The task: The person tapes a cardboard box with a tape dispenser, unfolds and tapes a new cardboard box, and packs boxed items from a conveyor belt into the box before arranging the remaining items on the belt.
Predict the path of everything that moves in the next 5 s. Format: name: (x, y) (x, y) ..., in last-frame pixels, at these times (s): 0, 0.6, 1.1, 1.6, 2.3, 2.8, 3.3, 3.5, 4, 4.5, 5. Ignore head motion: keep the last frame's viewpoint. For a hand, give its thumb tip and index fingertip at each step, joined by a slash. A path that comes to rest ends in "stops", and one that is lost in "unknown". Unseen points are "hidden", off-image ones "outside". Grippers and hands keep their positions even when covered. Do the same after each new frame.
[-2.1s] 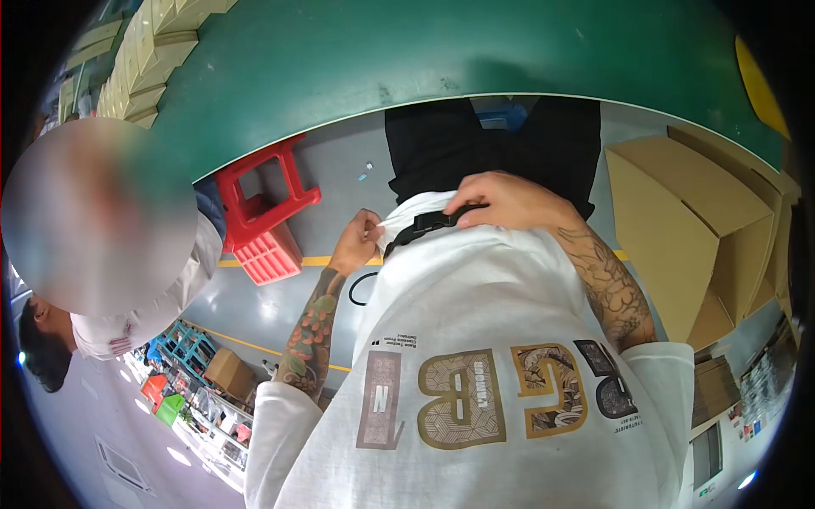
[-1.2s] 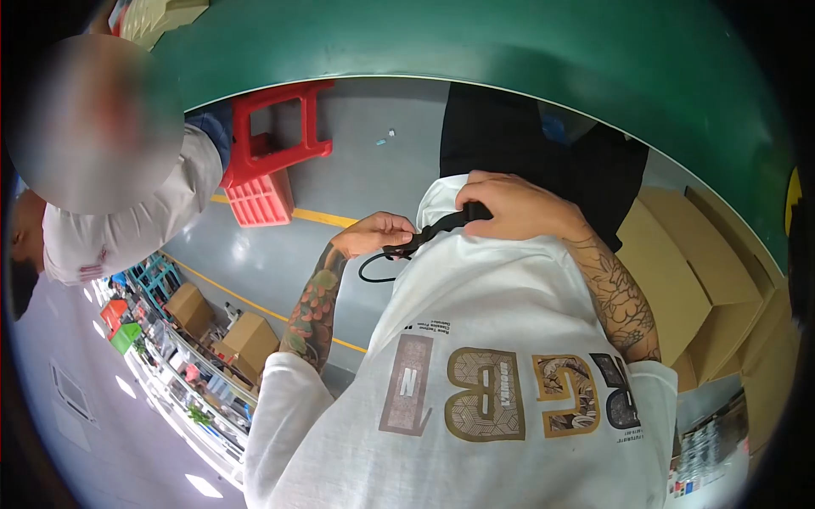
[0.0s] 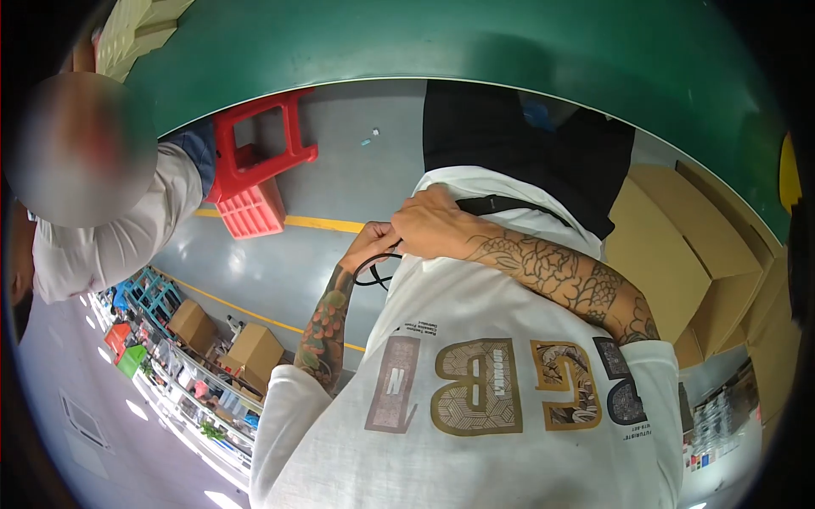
left hand: (400, 228)/(399, 245) (404, 222)/(401, 242) (418, 227)/(409, 240) (405, 232)/(397, 249) (396, 240)/(397, 252) (407, 239)/(414, 244) (401, 249)/(406, 251) (394, 258)/(400, 264) (398, 248)/(402, 258) (403, 259)/(410, 265) (403, 247)/(409, 247)
right hand: (407, 247)/(414, 237) (415, 242)/(418, 238) (468, 224)/(464, 198) (476, 230)/(475, 208) (445, 236)/(439, 212) (404, 253)/(417, 232) (414, 260)/(424, 244) (413, 271)/(422, 250) (409, 275)/(421, 247) (423, 265)/(427, 245) (424, 255)/(431, 241)

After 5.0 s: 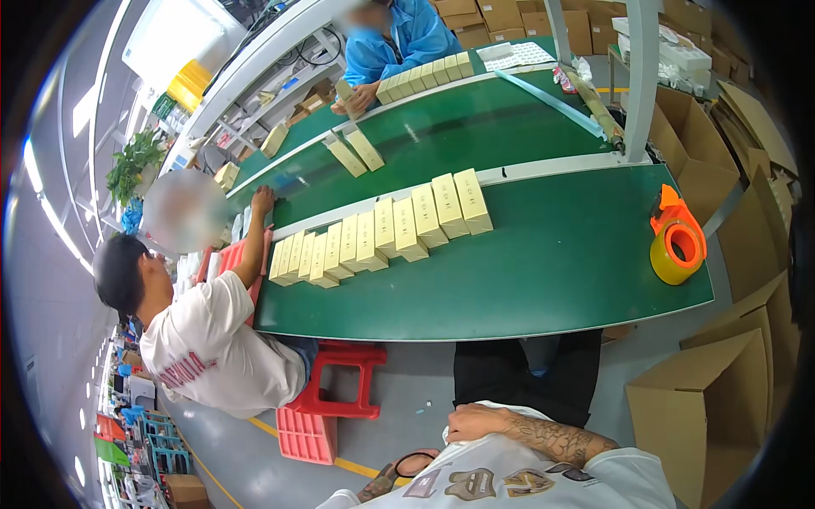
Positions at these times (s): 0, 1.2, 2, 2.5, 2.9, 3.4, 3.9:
small pale yellow product box: (364, 149) (364, 149) (364, 149) (364, 149) (379, 140) (449, 190) (478, 217)
left hand: (439, 465)/(444, 465) (432, 462)/(442, 469) (380, 339)/(383, 344) (380, 297)/(378, 305) (378, 297)/(374, 301) (474, 193)/(450, 162) (494, 207)/(471, 184)
right hand: (450, 441)/(456, 438) (481, 424)/(476, 421) (478, 291)/(466, 267) (389, 140)/(382, 111) (399, 135)/(402, 125) (483, 151)/(484, 142) (492, 181)/(488, 177)

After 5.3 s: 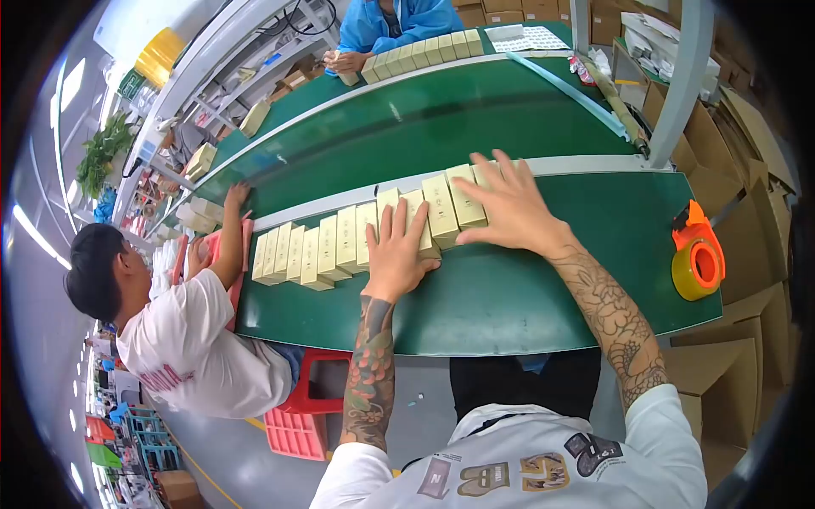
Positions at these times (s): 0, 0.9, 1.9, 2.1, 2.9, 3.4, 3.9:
row of pale yellow product boxes: (418, 219) (434, 229) (447, 235) (446, 235) (432, 233) (445, 231) (442, 232)
left hand: (436, 261)/(425, 205) (391, 242)/(358, 222) (407, 280)/(404, 236) unknown
right hand: (466, 222)/(463, 171) (478, 257)/(465, 202) (383, 230)/(397, 215) (379, 223)/(401, 213) (466, 187)/(472, 163) (559, 210)/(571, 222) (543, 210)/(563, 211)

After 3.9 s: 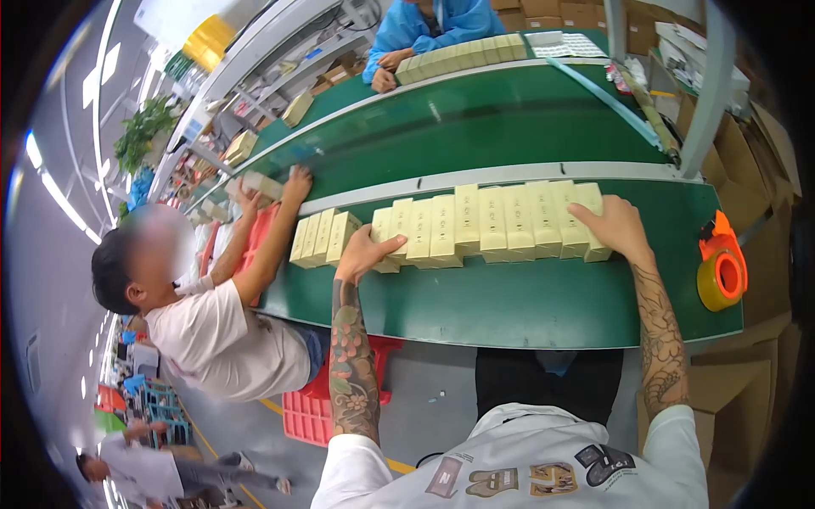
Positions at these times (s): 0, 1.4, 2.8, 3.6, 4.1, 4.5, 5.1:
row of pale yellow product boxes: (484, 225) (662, 269) hidden hidden hidden (727, 414) (727, 414)
large open cardboard carton: (726, 414) (726, 414) (726, 414) (726, 414) (726, 414) (726, 414) (708, 439)
left hand: (403, 241)/(387, 235) (508, 187)/(503, 175) (696, 370)/(694, 375) (687, 383)/(684, 384) (692, 385)/(692, 382) (754, 380)/(762, 365) (718, 406)/(735, 390)
right hand: (580, 210)/(599, 213) (733, 341)/(750, 346) (720, 451)/(718, 459) (693, 462)/(691, 467) (700, 454)/(698, 458) unknown

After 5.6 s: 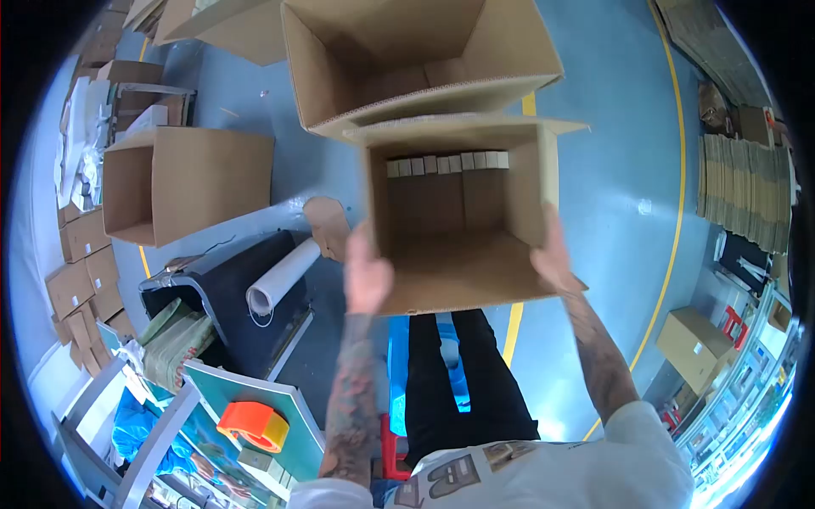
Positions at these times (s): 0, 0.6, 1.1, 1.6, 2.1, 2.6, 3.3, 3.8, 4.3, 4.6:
large open cardboard carton: (461, 214) (460, 225) (452, 223) (454, 224) (444, 227) (436, 224) (439, 230) (436, 223) (468, 232) (468, 232)
left hand: (397, 250)/(377, 222) (360, 231)/(367, 230) (401, 336)/(374, 318) (432, 226)/(422, 230) (436, 252)/(419, 243) (431, 329)/(421, 321) (443, 327)/(430, 332) (434, 281)/(432, 273) (427, 484)/(426, 475) (422, 493)/(424, 486)
right hand: (538, 243)/(548, 209) (560, 218)/(561, 213) (558, 193)/(578, 161) (506, 191)/(493, 178) (494, 198)/(479, 181) (467, 105)/(480, 102) (447, 147)/(422, 127) (449, 157)/(424, 145) (499, 350)/(496, 341) (429, 337)/(431, 327)

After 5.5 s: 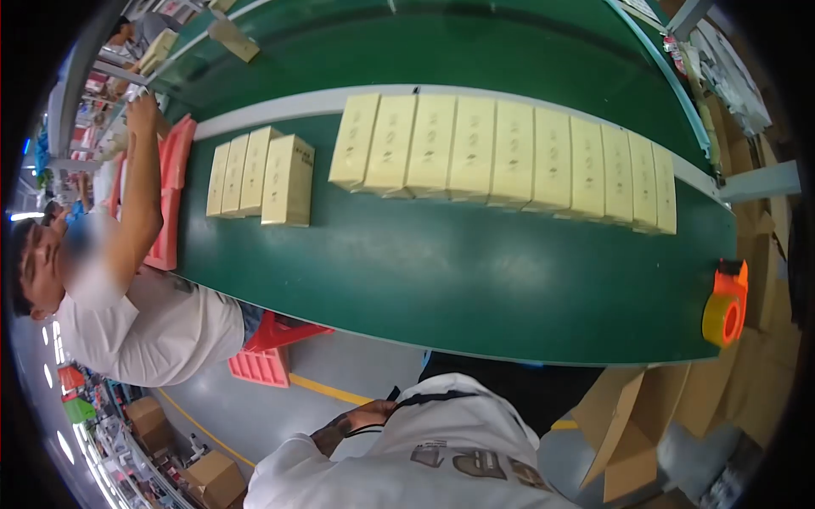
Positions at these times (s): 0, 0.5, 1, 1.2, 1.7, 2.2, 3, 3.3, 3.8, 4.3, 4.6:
left hand: (397, 426)/(410, 419) (403, 427)/(413, 417) (419, 423)/(417, 405) (420, 429)/(420, 413) (422, 432)/(419, 414) (423, 420)/(425, 407) (399, 428)/(404, 429) (397, 433)/(403, 434) (385, 422)/(382, 433) (390, 424)/(376, 440) (395, 422)/(381, 438)
right hand: (632, 362)/(632, 359) (532, 455)/(524, 452) (541, 443)/(539, 440) (535, 435)/(536, 434) (524, 430)/(533, 423) (486, 420)/(483, 398) (431, 427)/(423, 410) (426, 430)/(422, 417) (423, 433)/(423, 419) stops

